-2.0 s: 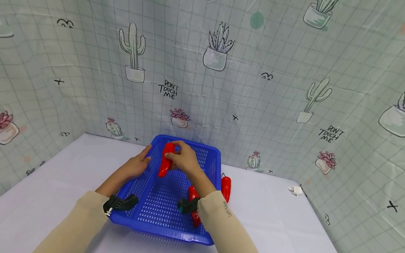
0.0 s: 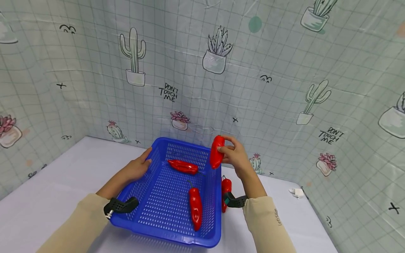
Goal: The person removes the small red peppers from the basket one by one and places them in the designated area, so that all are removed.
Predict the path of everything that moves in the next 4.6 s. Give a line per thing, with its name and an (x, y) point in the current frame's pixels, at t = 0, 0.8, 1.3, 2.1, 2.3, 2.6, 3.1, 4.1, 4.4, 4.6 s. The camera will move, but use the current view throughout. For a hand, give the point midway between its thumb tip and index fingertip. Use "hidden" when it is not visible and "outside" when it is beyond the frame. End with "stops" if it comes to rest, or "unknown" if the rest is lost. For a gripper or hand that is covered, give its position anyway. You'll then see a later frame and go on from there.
red pepper: (217, 152) (235, 162) (239, 178) (236, 188) stops
red pepper: (184, 167) (184, 167) (184, 167) (184, 167) (184, 167) (184, 167) (184, 167) (184, 167) (184, 167) (175, 162)
right hand: (221, 142) (238, 153) (243, 169) (240, 179) (239, 181) (239, 182) (247, 171) (185, 147) (186, 154) (185, 157)

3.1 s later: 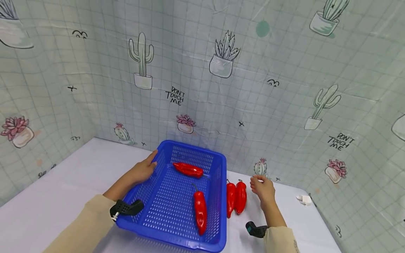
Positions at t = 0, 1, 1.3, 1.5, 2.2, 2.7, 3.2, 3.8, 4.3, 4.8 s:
red pepper: (189, 170) (189, 170) (189, 170) (185, 168) (183, 168) (183, 171) (175, 187) (172, 182) (175, 172) (177, 164)
right hand: (252, 176) (191, 151) (191, 157) (190, 161) (186, 168) (188, 166) (173, 176) (173, 169) (176, 161) (179, 153)

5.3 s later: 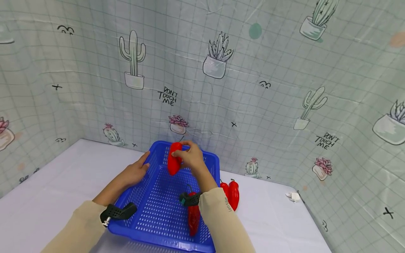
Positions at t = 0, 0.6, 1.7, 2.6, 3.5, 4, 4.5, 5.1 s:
red pepper: (175, 159) (189, 152) (226, 158) (248, 176) (246, 190) (246, 193) (244, 194) (242, 196)
right hand: (178, 148) (191, 140) (229, 147) (250, 167) (249, 182) (248, 187) (247, 189) (253, 185)

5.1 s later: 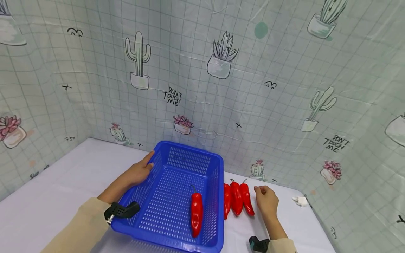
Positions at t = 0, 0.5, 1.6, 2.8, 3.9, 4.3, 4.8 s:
red pepper: (197, 214) (197, 214) (197, 214) (190, 195) (188, 180) (196, 171) (215, 166)
right hand: (257, 187) (242, 162) (194, 177) (187, 179) (191, 167) (199, 158) (218, 154)

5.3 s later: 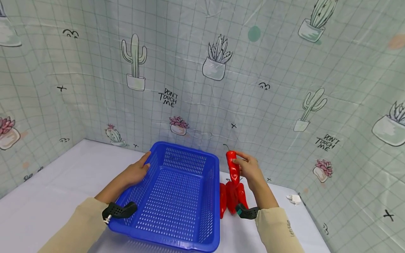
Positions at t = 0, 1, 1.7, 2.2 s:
red pepper: (234, 168) (259, 193) (255, 201) (252, 201)
right hand: (235, 155) (262, 180) (257, 190) (256, 191)

